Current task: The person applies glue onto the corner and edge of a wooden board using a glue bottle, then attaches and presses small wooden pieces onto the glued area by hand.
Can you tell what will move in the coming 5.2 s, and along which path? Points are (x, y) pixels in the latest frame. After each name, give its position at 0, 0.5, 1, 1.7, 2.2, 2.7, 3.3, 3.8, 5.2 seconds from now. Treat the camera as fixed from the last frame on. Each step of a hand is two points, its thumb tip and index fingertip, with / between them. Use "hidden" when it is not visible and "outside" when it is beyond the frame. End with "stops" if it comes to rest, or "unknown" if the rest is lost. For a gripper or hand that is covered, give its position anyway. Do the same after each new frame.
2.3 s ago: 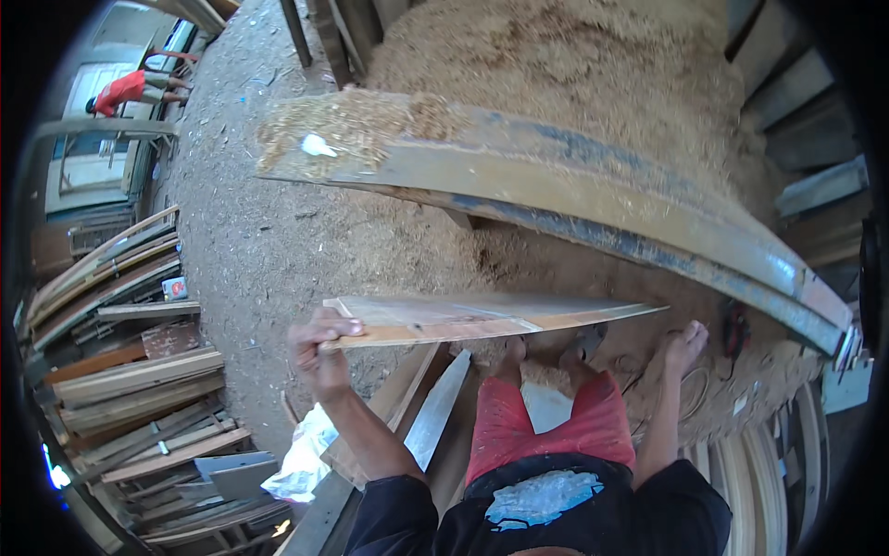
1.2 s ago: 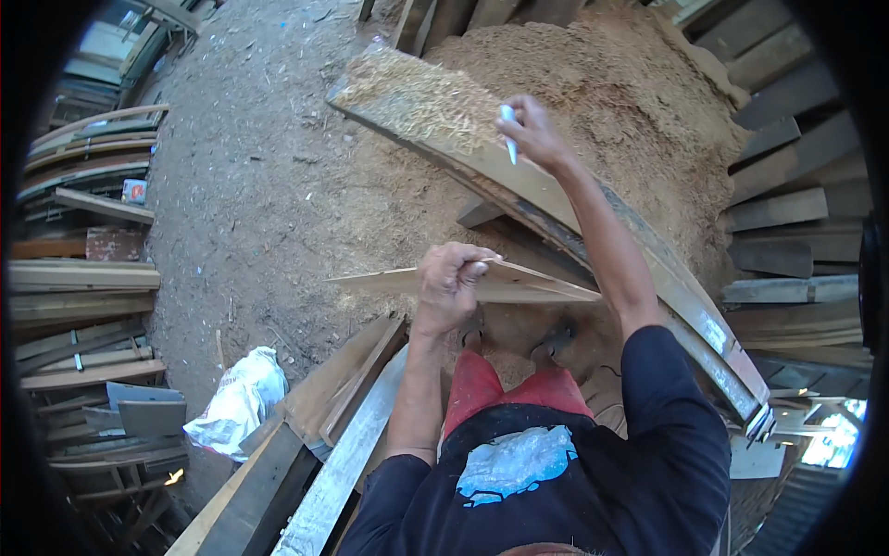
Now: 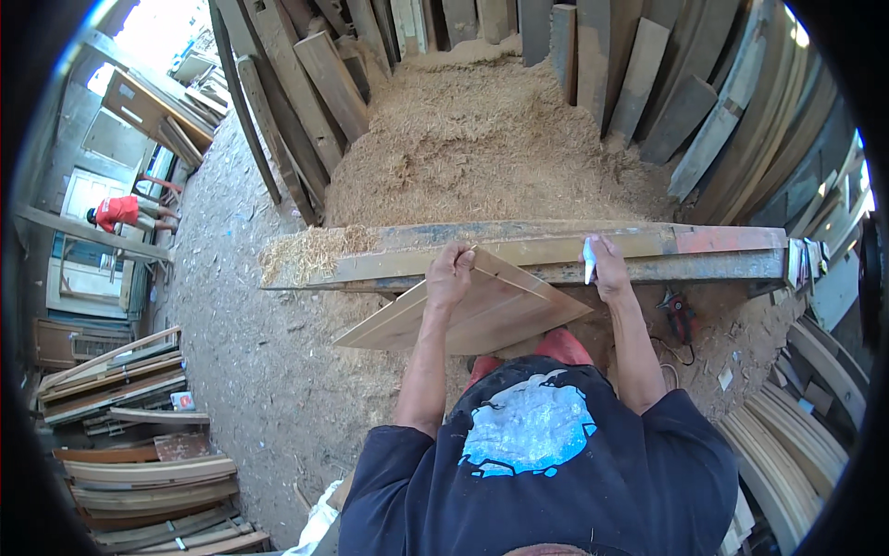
white glue bottle: (589, 257) (580, 238) (555, 222) (573, 237) (563, 232) (514, 224) (490, 277) (466, 271) (465, 267)
white glue bottle cap: (588, 275) (561, 244) (536, 221) (558, 232) (546, 226) (494, 221) (473, 285) (446, 277) (447, 269)
small wooden piece: hidden hidden (466, 245) (429, 255) stops
left hand: (470, 252)/(466, 251) (470, 240)/(467, 240) (470, 246)/(468, 247) (425, 261)/(414, 269) (416, 262)/(406, 272) (414, 495)/(437, 505) (483, 293)/(473, 294) (454, 280)/(456, 293) (448, 262)/(439, 262)
right hand: (590, 236)/(583, 240) (585, 230)/(585, 227) (559, 219)/(555, 210) (583, 235)/(576, 229) (576, 232)/(569, 226) (530, 223)/(523, 214) (497, 280)/(493, 275) (480, 275)/(473, 270) (474, 269)/(467, 262)

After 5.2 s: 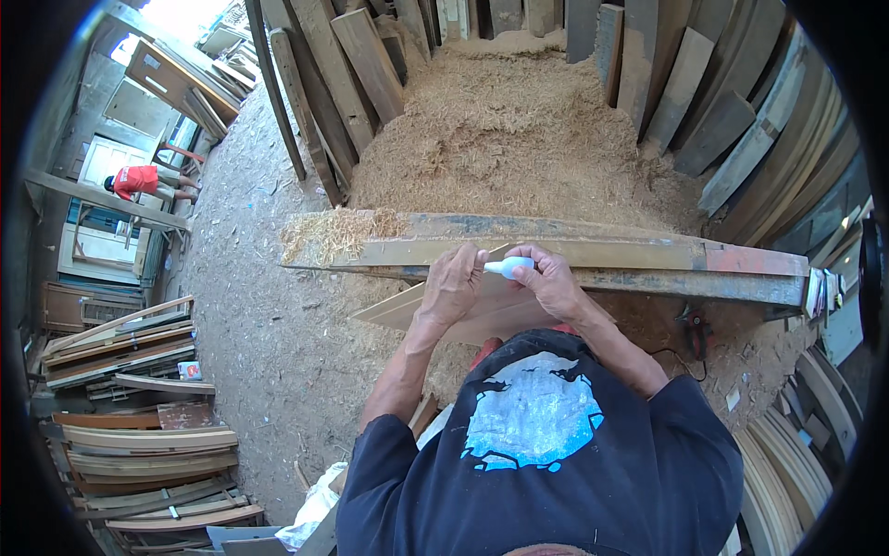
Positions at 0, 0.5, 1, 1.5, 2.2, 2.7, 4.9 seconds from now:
white glue bottle: (511, 267) (515, 266) (500, 250) (494, 267) (480, 277) (465, 284) (452, 304)
white glue bottle cap: (490, 267) (496, 265) (497, 234) (495, 239) (489, 247) (494, 257) (458, 266)
left hand: (486, 258)/(476, 256) (491, 265)/(479, 267) (506, 259)/(508, 235) (503, 260)/(491, 248) (481, 267)/(476, 264) (488, 277)/(473, 267) (444, 285)/(459, 275)
right hand: (513, 268)/(505, 259) (515, 266)/(508, 256) (503, 260)/(493, 259) (495, 242)/(506, 255) (474, 255)/(497, 268) (474, 278)/(494, 277) (473, 255)/(491, 254)

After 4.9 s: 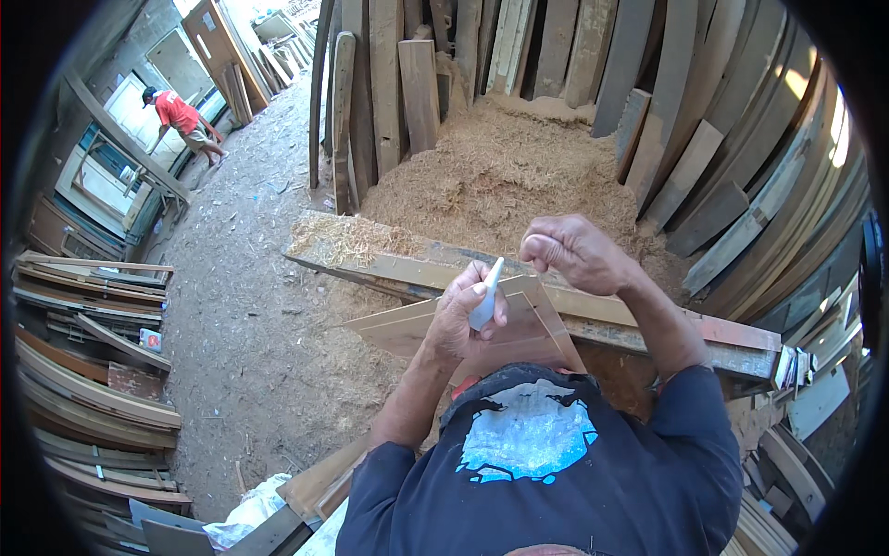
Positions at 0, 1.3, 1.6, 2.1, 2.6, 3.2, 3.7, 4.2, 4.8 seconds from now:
white glue bottle: (483, 303) (490, 302) (462, 251) (489, 240) (477, 249) (485, 269) (476, 260) (480, 284) (464, 299)
white glue bottle cap: (496, 270) (501, 276) (449, 214) (488, 205) (486, 220) (500, 232) (501, 229) (501, 249) hidden
left hand: (483, 283)/(493, 280) (492, 287)/(497, 282) (444, 235)/(452, 207) (432, 239)/(448, 220) (478, 254)/(476, 230) (474, 263)/(493, 270) (484, 255)/(476, 244) (467, 260)/(488, 281) (487, 287)/(488, 284)
right hand: (519, 257)/(527, 265) (509, 278)/(519, 275) (493, 251)/(491, 249) (491, 244)/(478, 247) (500, 232)/(498, 233) (494, 243)/(493, 255) (482, 230)/(490, 262) (486, 251)/(497, 273) (491, 288)/(511, 286)

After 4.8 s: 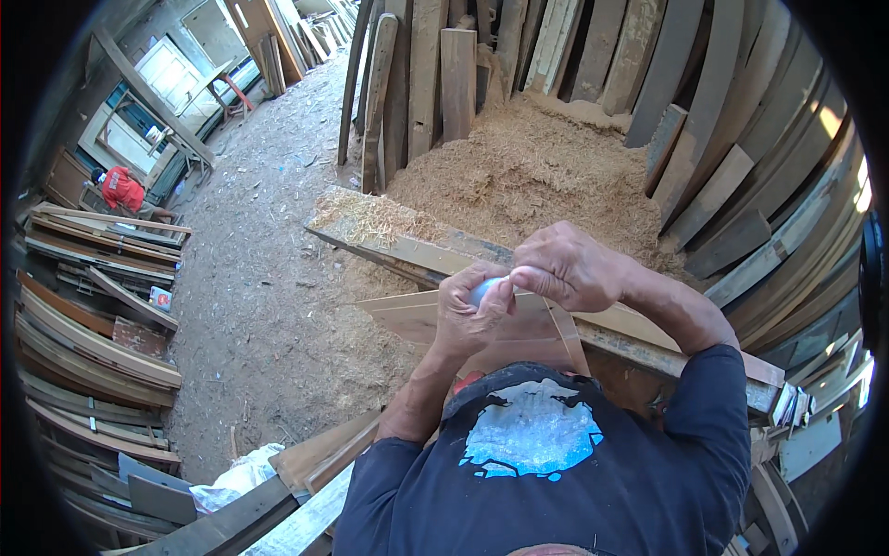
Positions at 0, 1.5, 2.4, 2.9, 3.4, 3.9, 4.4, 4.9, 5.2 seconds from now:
white glue bottle: (486, 291) (501, 303) (487, 313) (495, 295) (497, 302) (466, 277) (454, 265) (481, 272) (541, 300)
white glue bottle cap: hidden (510, 295) (495, 306) (502, 298) (508, 290) (570, 230) (594, 306) (599, 301) (599, 301)
left hand: (510, 282)/(511, 278) (511, 302)/(507, 286) (511, 313)/(510, 300) (511, 298)/(508, 278) (512, 304)/(513, 292) (474, 277)/(477, 271) (451, 266)/(446, 252) (480, 273)/(473, 259) (532, 305)/(529, 290)
right hand: (515, 283)/(534, 283) (523, 308)/(539, 299) (522, 318)/(530, 303) (515, 297)/(530, 294) (524, 293)/(542, 290) (573, 237)/(571, 249) (588, 311)/(593, 312) (594, 311)/(607, 293) (545, 314)/(544, 290)

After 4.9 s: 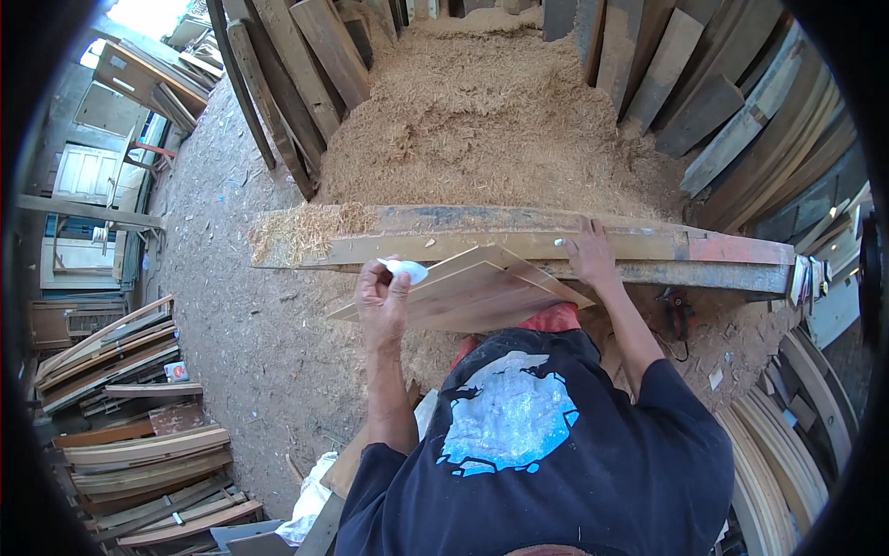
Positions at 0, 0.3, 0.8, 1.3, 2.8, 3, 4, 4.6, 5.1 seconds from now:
white glue bottle: (407, 271) (484, 275) (534, 244) (542, 236) (525, 232) (522, 232) (540, 237) (544, 245) (547, 236)
small wooden piece: (429, 242) (429, 242) (429, 242) hidden (456, 235) (455, 233) (457, 245) (486, 255) (492, 243)
left hand: (405, 274)/(394, 259) (478, 281)/(470, 265) (426, 233)/(426, 227) (436, 242)/(435, 238) (453, 241)/(453, 232) (451, 237)/(452, 228) (454, 248)/(451, 240) (474, 256)/(470, 246) (484, 247)/(482, 240)
right hand: (561, 247)/(570, 222) (492, 291)/(483, 263) (535, 251)/(528, 234) (545, 243)/(540, 228) (531, 240)/(526, 223) (527, 237)/(520, 221) (544, 240)/(536, 227) (547, 253)/(543, 228) (553, 244)/(548, 219)

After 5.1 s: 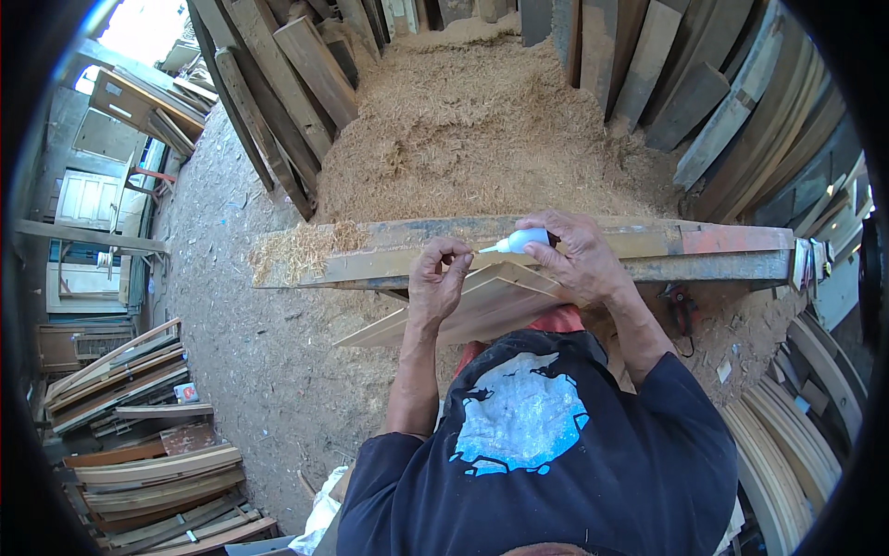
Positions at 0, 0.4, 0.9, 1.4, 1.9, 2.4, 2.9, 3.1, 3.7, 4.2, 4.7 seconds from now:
small wooden piece: (474, 253) (475, 255) (476, 250) (475, 250) (474, 249) (455, 255) stops
left hand: (467, 257)/(464, 251) (469, 259)/(466, 253) (468, 256)/(462, 251) (467, 254)/(463, 252) (465, 251)/(461, 251) (450, 258)/(446, 256) stops
right hand: (530, 249)/(524, 225) (525, 252)/(520, 228) (528, 249)/(524, 229) (530, 250)/(526, 230) (531, 247)/(527, 230) (535, 251)/(527, 237) (531, 252)/(524, 240) (532, 253)/(526, 240) (540, 253)/(534, 239) (536, 253)/(529, 241) (529, 257)/(523, 246)

